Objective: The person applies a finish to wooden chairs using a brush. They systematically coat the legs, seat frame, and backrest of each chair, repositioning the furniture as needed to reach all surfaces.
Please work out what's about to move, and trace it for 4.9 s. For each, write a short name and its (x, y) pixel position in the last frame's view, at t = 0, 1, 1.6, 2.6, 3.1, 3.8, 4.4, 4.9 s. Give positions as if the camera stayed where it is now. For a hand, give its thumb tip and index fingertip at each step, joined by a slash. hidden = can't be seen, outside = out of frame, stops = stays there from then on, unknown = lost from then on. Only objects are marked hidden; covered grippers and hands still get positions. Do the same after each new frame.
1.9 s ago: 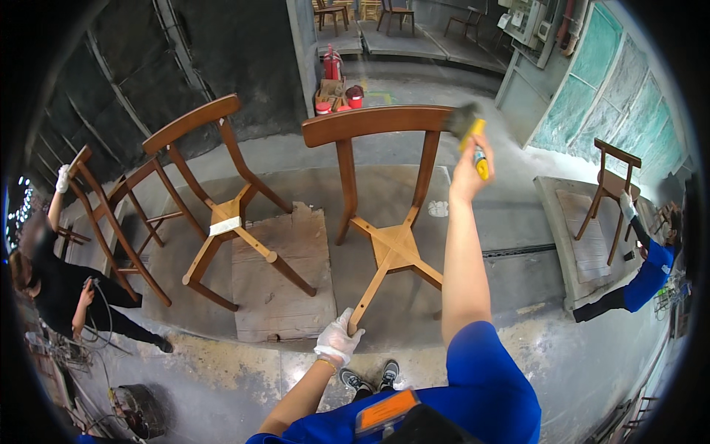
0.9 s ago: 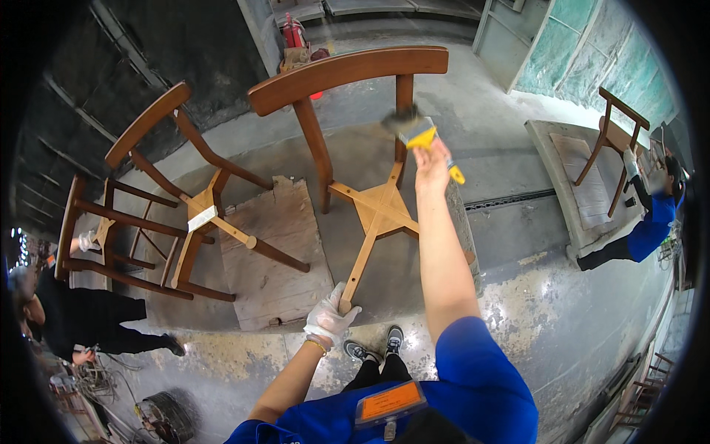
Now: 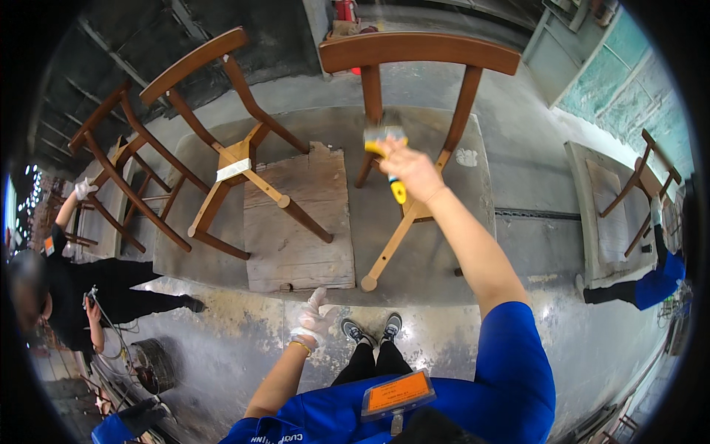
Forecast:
yellow-handled paintbrush: (387, 150) (525, 221) (526, 210) (422, 191) (418, 191) (405, 249) (455, 186) (498, 219)
low wooden chair frame with X-shaped seat support: (415, 200) (419, 155) (418, 146) (418, 147) (427, 154) (427, 161) stops
left hand: (337, 311)/(319, 290) (363, 205)/(348, 181) (358, 177)/(355, 164) (356, 184)/(357, 173) (340, 176)/(349, 168) (358, 188)/(363, 180) (374, 211)/(366, 189) (372, 208)/(366, 188)
right hand: (395, 166)/(388, 164) (535, 241)/(537, 236) (537, 226)/(540, 221) (427, 200)/(427, 200) (430, 200)/(432, 197) (412, 248)/(412, 243) (447, 207)/(449, 202) (482, 239)/(483, 235)

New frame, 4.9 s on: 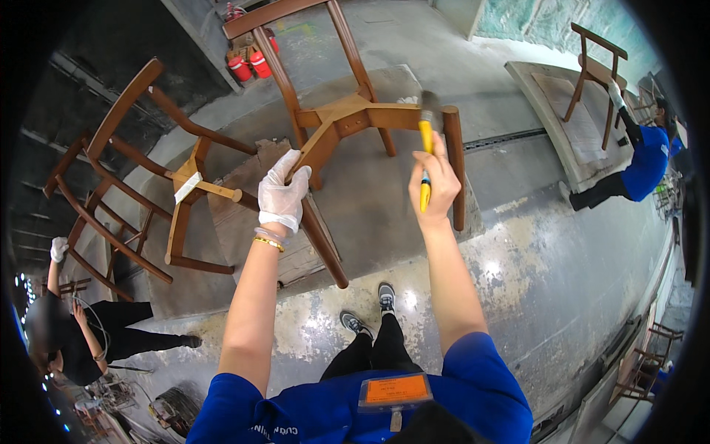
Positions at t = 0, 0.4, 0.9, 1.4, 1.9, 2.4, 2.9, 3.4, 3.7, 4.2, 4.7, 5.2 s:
yellow-handled paintbrush: (426, 138) (420, 143) (352, 192) (392, 230) (481, 311) (509, 285) (498, 288) (521, 235) (504, 180) (491, 147) (491, 118) (483, 216)
low wooden chair frame with X-shaped seat support: (342, 112) (341, 113) (333, 115) (343, 121) (374, 143) (371, 130) (385, 120) (410, 125) (401, 115) (377, 101) (367, 98) (370, 99)
left hand: (308, 170)/(298, 155) (308, 167)/(301, 151) (284, 153)/(293, 147) (319, 178)/(324, 188) (368, 199)/(364, 207) (407, 163)/(406, 166) (318, 153)/(292, 155) (268, 55)/(283, 81) (266, 34)/(269, 54) (269, 32)/(271, 46) (268, 32)/(273, 39) (279, 28)/(284, 34)
right hand: (419, 162)/(417, 156) (410, 159)/(408, 154) (368, 196)/(370, 192) (406, 241)/(412, 238) (491, 317)/(494, 313) (517, 287)/(519, 284) (506, 290)/(509, 287) (531, 241)/(534, 237) (515, 200)/(518, 198) (500, 168)/(502, 167) (502, 140)/(503, 140) (491, 221)/(492, 220)

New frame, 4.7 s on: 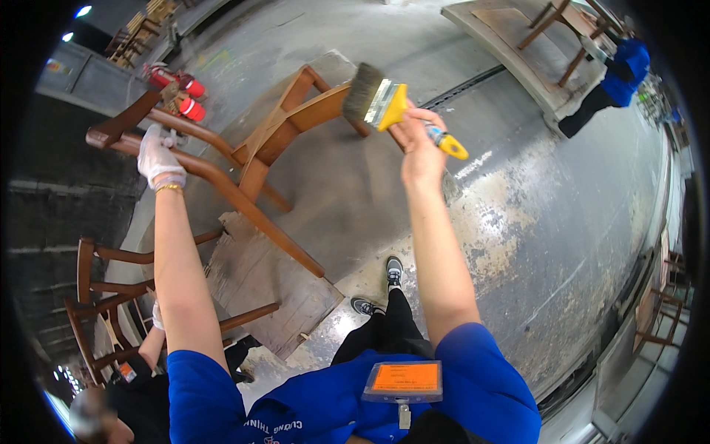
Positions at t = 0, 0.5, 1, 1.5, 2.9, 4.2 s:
yellow-handled paintbrush: (395, 108) (436, 205) (430, 202) (407, 173) (324, 241) (487, 179)
low wooden chair frame with X-shaped seat support: (266, 140) (272, 139) (276, 135) (285, 131) (296, 116) (275, 155)
left hand: (156, 129)/(163, 131) (160, 124)/(168, 124) (162, 122)/(169, 124) (171, 116)/(182, 122) (184, 93)/(186, 99) (330, 77)/(303, 76)
right hand: (414, 128)/(417, 126) (445, 208)/(446, 206) (441, 200)/(441, 200) (416, 184)/(414, 182) (337, 255)/(329, 254) (493, 191)/(494, 190)

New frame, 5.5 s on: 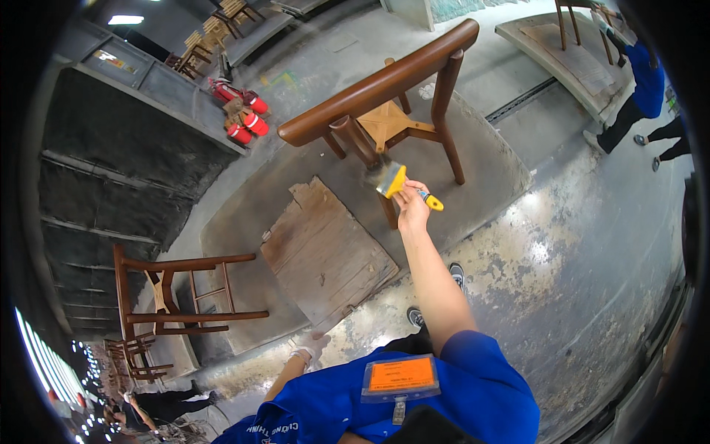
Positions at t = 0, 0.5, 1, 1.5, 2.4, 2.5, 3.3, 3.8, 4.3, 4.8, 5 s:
yellow-handled paintbrush: (396, 183) (403, 191) (497, 110) (490, 106) (460, 97) (492, 140) (501, 159) (394, 89) (405, 158) (386, 110) (448, 213)
low wooden chair frame with X-shaped seat support: (383, 122) (383, 122) (383, 122) (395, 115) (376, 90) (372, 86) (360, 82) (362, 81) (368, 78) (377, 72) (379, 73)
left hand: (329, 338)/(324, 335) (330, 340)/(326, 337) (359, 219)/(344, 198) (369, 108)/(374, 116) (281, 16)/(292, 32) (278, 15)/(290, 27) (272, 7)/(278, 16) (281, 4)/(288, 10) outside/(295, 5) (311, 1)/(320, 15) (321, 0)/(328, 15)
right hand: (401, 178)/(407, 177) (406, 184)/(411, 182) (499, 132)/(504, 131) (505, 115)/(508, 113) (477, 108)/(479, 107) (498, 135)/(499, 133) (508, 162)/(506, 165) (404, 96)/(401, 94) (422, 170)/(419, 171) (403, 125)/(402, 125) (466, 218)/(462, 220)

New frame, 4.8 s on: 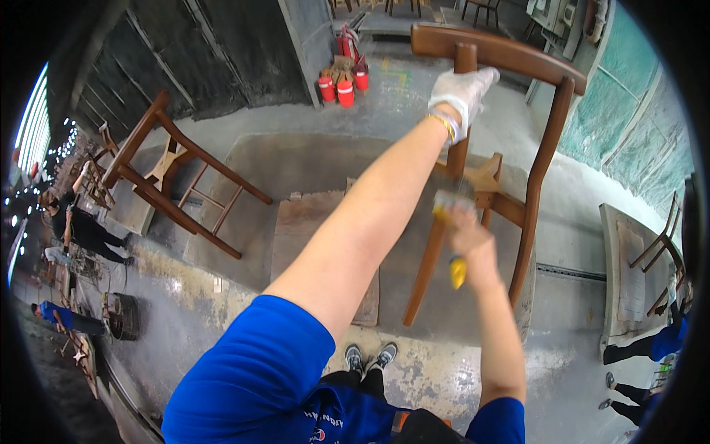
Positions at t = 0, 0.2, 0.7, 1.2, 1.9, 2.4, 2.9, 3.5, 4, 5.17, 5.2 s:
yellow-handled paintbrush: (455, 220) (421, 326) (448, 441) (489, 442) (634, 239) (613, 273) (513, 379) (602, 279) (511, 306) (549, 212) (545, 208)
low wooden chair frame with X-shaped seat support: (479, 183) (478, 188) (511, 237) (548, 239) (557, 260) (569, 262) (548, 244) (559, 258) (549, 214) (537, 182) (536, 182)
left hand: (494, 74)/(487, 91) (502, 84)/(494, 99) (526, 155)/(520, 164) (532, 152)/(518, 148) (529, 275)/(518, 252) (353, 313)/(335, 301) (404, 241)/(395, 219) (433, 261)/(420, 247) (442, 220)/(433, 210) (477, 165)/(470, 159) (478, 165)/(471, 159)
right hand: (454, 245)/(453, 244) (429, 341)/(426, 340) (448, 440)/(449, 439) (490, 441)/(490, 441) (627, 266)/(629, 268) (620, 289)/(620, 297) (520, 385)/(524, 384) (585, 311)/(588, 314) (501, 322)/(501, 319) (543, 221)/(543, 217) (539, 216)/(539, 213)

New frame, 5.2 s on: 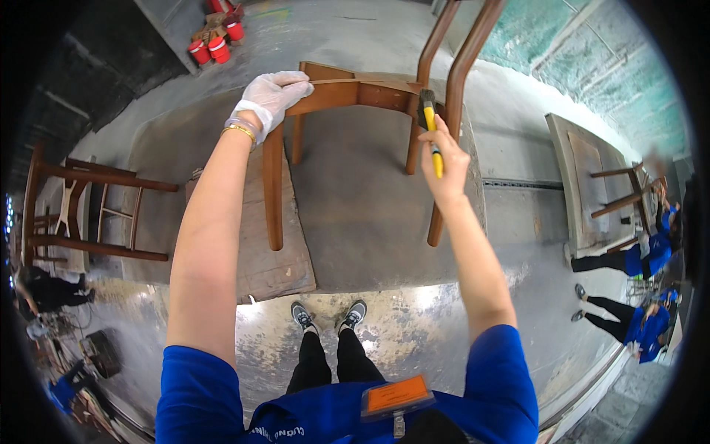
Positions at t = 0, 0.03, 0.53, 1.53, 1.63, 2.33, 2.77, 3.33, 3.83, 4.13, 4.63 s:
yellow-handled paintbrush: (430, 124) (422, 121) (347, 113) (294, 248) (315, 289) (388, 288) (419, 287) (369, 306) (256, 334) (261, 311) (223, 279)
low wooden chair frame with X-shaped seat support: (377, 90) (376, 91) (381, 92) (386, 111) (391, 120) (392, 189) stops
left hand: (307, 90)/(303, 84) (307, 90)/(304, 84) (287, 58)/(300, 74) (313, 147)/(312, 112) (318, 165)/(307, 137) (304, 224)/(279, 194) (261, 331)/(251, 329) (254, 394)/(251, 391) (242, 413)/(243, 414) (187, 385)/(193, 384) (92, 302)/(94, 298)
right hand: (424, 137)/(421, 133) (416, 133)/(413, 129) (351, 130)/(349, 129) (302, 271)/(298, 269) (324, 305)/(319, 301) (431, 355)/(436, 357) (407, 304)/(411, 303) (359, 316)/(362, 312) (256, 336)/(256, 336) (257, 309)/(256, 310) (221, 275)/(221, 274)

